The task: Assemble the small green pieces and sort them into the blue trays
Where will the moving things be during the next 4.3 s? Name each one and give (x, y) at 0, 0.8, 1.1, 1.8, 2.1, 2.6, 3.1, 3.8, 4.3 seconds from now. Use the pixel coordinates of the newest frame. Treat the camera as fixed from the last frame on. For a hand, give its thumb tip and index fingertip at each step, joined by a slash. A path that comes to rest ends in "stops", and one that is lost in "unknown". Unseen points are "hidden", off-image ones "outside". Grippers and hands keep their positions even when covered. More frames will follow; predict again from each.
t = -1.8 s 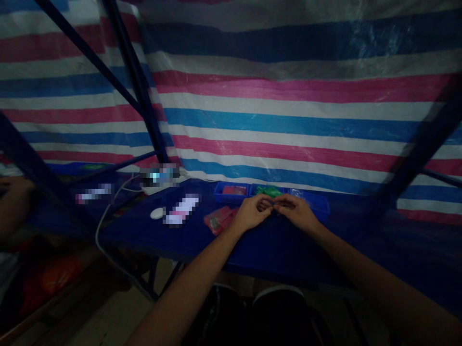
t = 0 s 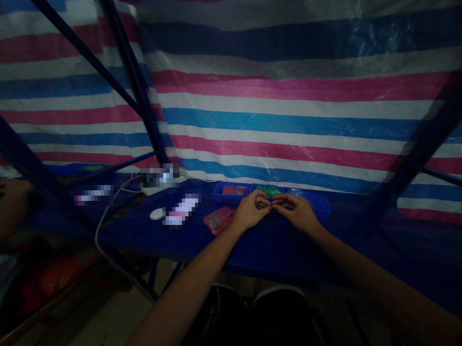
small clear plastic bag: (271, 203) (296, 193) (300, 196) hidden hidden hidden hidden hidden hidden
small clear plastic bag: hidden hidden (264, 215) (271, 203) stops
left hand: (272, 210)/(268, 200) (270, 213)/(266, 210) (267, 216)/(267, 211) (272, 203)/(273, 199) stops
right hand: (276, 207)/(274, 200) (299, 191)/(294, 189) (294, 195)/(294, 196) (274, 210)/(272, 198) stops

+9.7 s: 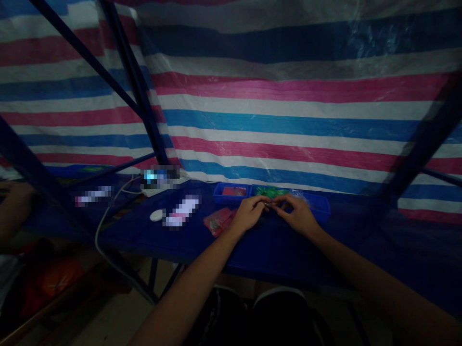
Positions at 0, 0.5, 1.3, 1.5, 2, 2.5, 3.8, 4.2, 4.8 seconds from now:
left hand: (265, 203)/(273, 202) (270, 206)/(269, 197) (271, 209)/(273, 209) (272, 208)/(271, 207) (269, 202)/(274, 200) (270, 203)/(268, 194) (268, 204)/(269, 201) (272, 209)/(270, 204) (271, 204)/(275, 201)

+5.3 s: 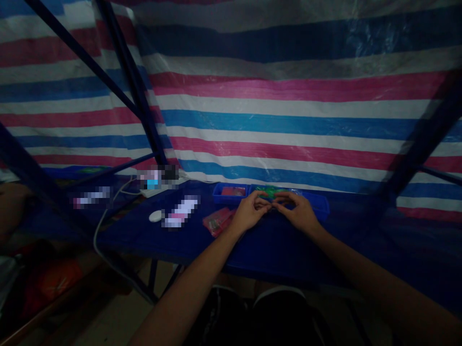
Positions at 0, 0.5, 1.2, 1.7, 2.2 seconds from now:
small clear plastic bag: (271, 204) (269, 207) (280, 198) (294, 195) (297, 198)
left hand: (271, 208)/(269, 196) (269, 204)/(273, 202) (270, 206)/(269, 202) (260, 206)/(256, 208) (259, 210)/(256, 211)
right hand: (276, 205)/(275, 197) (273, 211)/(272, 209) (283, 198)/(282, 196) (290, 197)/(292, 199) (268, 225)/(263, 218)

